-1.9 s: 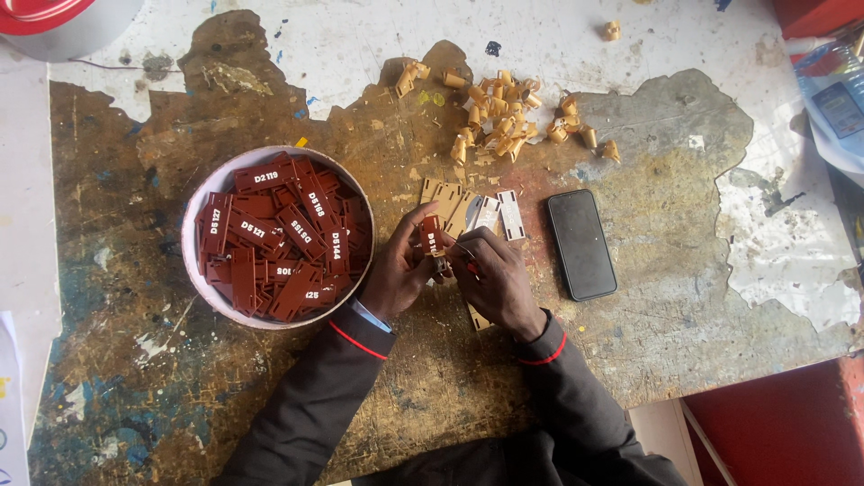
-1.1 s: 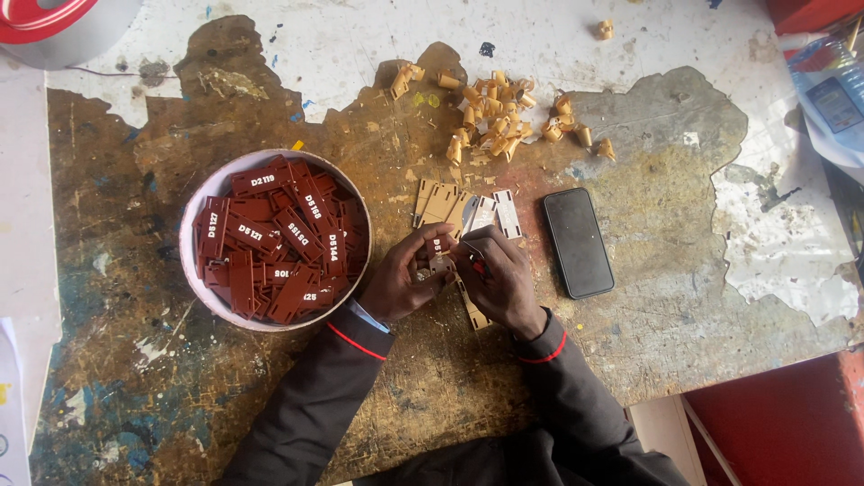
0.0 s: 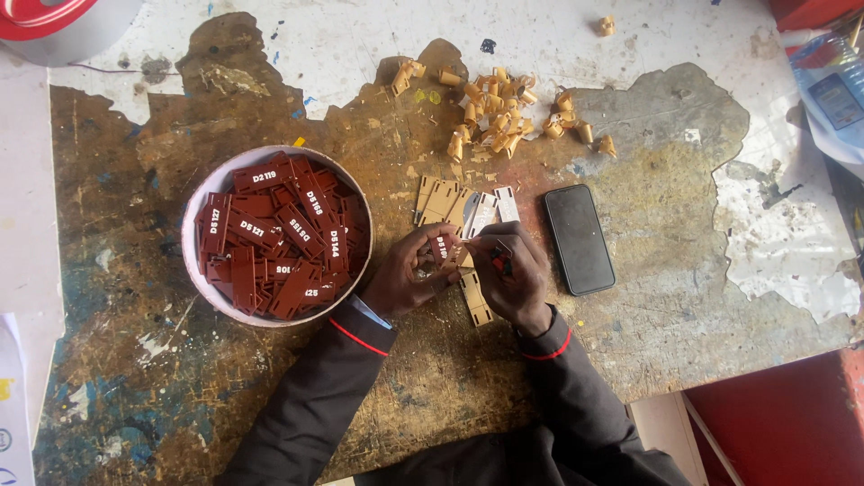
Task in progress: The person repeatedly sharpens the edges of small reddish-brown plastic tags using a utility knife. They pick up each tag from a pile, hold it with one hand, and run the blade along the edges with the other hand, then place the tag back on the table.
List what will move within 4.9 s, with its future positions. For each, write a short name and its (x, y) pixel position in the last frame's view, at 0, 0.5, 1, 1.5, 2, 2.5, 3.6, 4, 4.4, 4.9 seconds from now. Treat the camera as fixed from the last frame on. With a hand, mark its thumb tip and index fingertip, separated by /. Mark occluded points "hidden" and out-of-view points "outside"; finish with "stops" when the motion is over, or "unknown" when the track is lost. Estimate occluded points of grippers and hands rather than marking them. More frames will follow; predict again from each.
reddish-brown plastic tag with white lettering: (441, 248) (436, 253) (410, 236) (415, 232) (417, 227) (428, 229) stops
teal and red utility knife: (501, 261) (521, 257) (485, 251) (523, 238) (503, 239) (488, 230) (454, 245) stops
tan backing paper strip: (462, 252) (467, 253) (487, 231) (508, 209) (475, 176) stops
left hand: (457, 275)/(455, 230) (461, 283)/(457, 240) (425, 246)/(424, 207) (423, 242)/(416, 196) (428, 236)/(407, 188) (427, 236)/(423, 194) (424, 233)/(433, 236) stops
right hand: (470, 241)/(473, 243) (497, 231)/(496, 235) (465, 259)/(462, 252) (513, 211)/(545, 170) (475, 228)/(497, 196) (474, 228)/(470, 216) (453, 252)/(455, 266) stops

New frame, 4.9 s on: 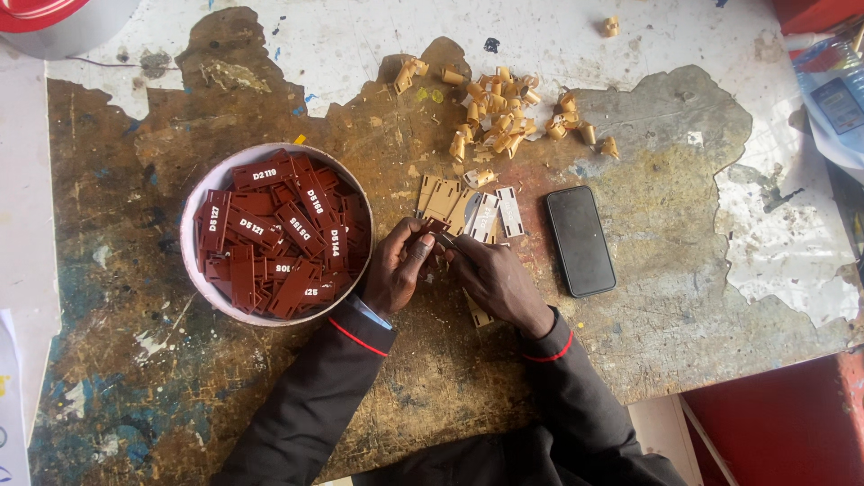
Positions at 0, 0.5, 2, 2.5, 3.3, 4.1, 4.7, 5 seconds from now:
teal and red utility knife: (454, 246) (462, 250) (492, 244) (482, 251) (470, 258) (464, 251) stops
left hand: (427, 236)/(435, 235) (433, 233)/(428, 206) (433, 235)/(429, 211) (440, 245)/(436, 220) (434, 239)/(442, 216) (425, 236)/(429, 201) stops
right hand: (453, 257)/(458, 266) (455, 260)/(459, 269) (480, 250)/(475, 257) (469, 254)/(465, 264) (452, 259)/(443, 242) (450, 254)/(447, 227) stops

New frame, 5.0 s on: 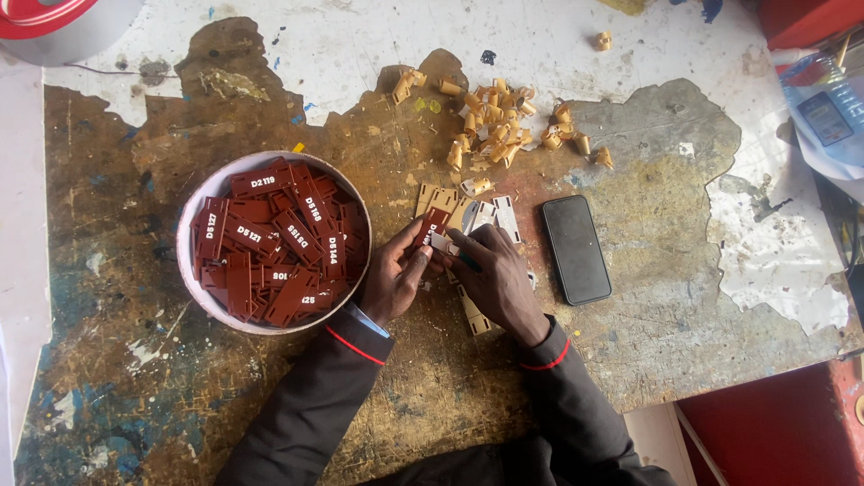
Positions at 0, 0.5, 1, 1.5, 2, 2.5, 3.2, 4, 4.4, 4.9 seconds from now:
left hand: (427, 245)/(430, 210) (422, 244)/(426, 212) (425, 245)/(430, 216) (427, 244)/(434, 217) (425, 246)/(434, 222) (426, 241)/(432, 218) (424, 243)/(434, 220) (425, 242)/(434, 226) stops

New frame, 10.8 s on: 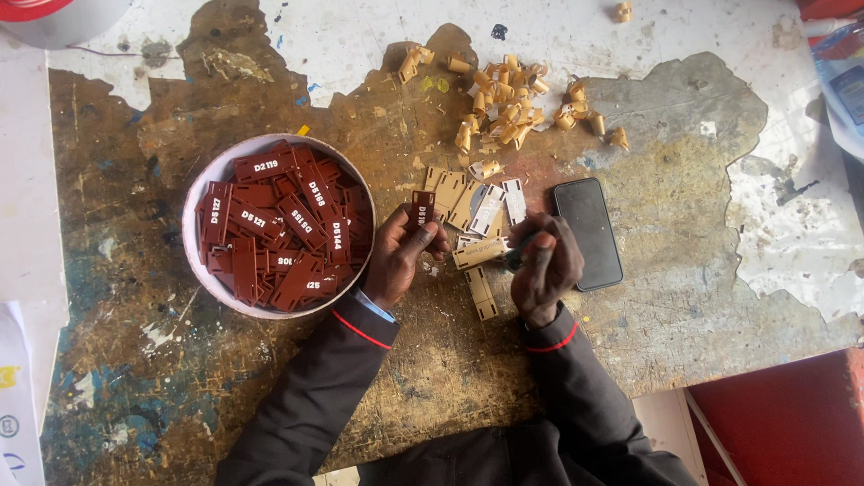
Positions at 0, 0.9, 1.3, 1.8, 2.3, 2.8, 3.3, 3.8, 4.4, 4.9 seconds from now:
reddish-brown plastic tag with white lettering: (423, 215) (419, 224) (412, 205) (410, 199) (450, 213) (445, 210) (445, 213) (455, 239) (432, 227) (428, 224)
teal and red utility knife: (518, 251) (491, 235) (492, 233) (485, 235) (487, 239) (505, 225) (503, 227) (511, 227) (470, 251) (456, 246)
left hand: (435, 224)/(437, 214) (410, 211)/(434, 232) (425, 227)/(429, 197) (427, 218)/(426, 198) (445, 232)/(458, 204) (446, 227)/(463, 215) (436, 229)/(451, 225) (443, 243)/(452, 232) (423, 226)/(433, 232) (419, 219)/(434, 227)
right hand: (552, 241)/(527, 213) (468, 233)/(473, 203) (469, 232)/(475, 201) (468, 237)/(463, 211) (456, 241)/(474, 208) (486, 228)/(498, 205) (482, 235)/(485, 209) (480, 229)/(489, 213) (439, 249)/(448, 233) (443, 247)/(445, 265)

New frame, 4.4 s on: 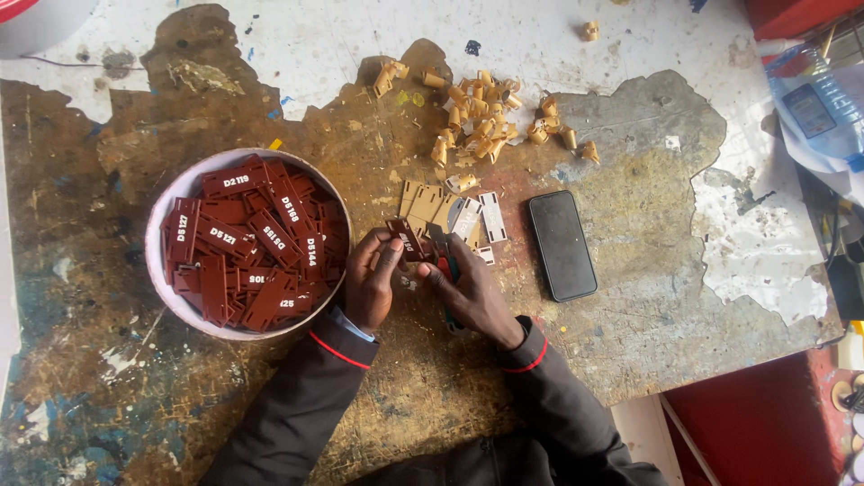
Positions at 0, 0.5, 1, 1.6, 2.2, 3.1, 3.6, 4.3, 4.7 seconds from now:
teal and red utility knife: (444, 265) (430, 259) (431, 259) (428, 260) (430, 264) (445, 259) stops
left hand: (396, 239)/(407, 245) (393, 233)/(407, 240) (398, 238)/(406, 243) (399, 239)/(405, 245) (404, 239)/(413, 245) (412, 244)/(410, 220) (416, 246)/(422, 231) stops
right hand: (412, 263)/(422, 247) (417, 261)/(419, 278) (417, 261)/(421, 281) (416, 262)/(419, 283) (425, 268)/(431, 279) stops

